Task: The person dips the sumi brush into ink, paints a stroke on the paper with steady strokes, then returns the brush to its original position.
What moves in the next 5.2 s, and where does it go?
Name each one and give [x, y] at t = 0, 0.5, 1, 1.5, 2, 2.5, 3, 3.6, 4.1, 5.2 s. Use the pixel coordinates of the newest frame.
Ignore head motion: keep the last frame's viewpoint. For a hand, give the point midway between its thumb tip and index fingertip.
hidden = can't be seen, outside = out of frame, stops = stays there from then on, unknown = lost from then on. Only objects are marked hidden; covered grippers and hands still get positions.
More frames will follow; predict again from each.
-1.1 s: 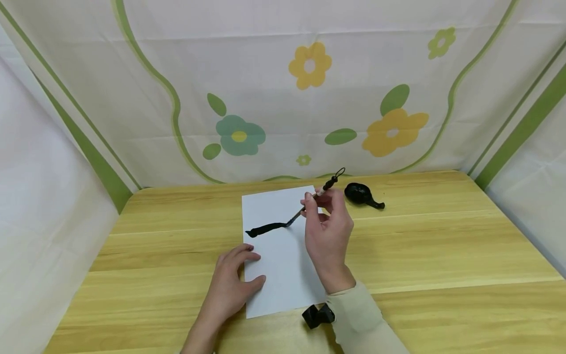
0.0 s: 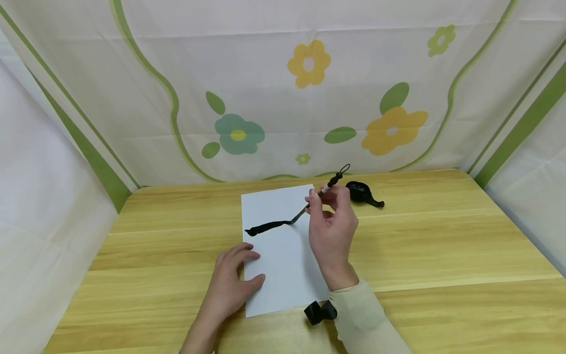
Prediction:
sumi brush with brown handle: [315, 199] [319, 198] [324, 197] [332, 194] [340, 192] [346, 190] [344, 191] [344, 190] [346, 189] [373, 186]
right hand: [315, 192] [319, 190] [325, 189] [334, 186] [343, 184] [349, 182] [346, 183] [346, 182] [348, 182] [384, 175]

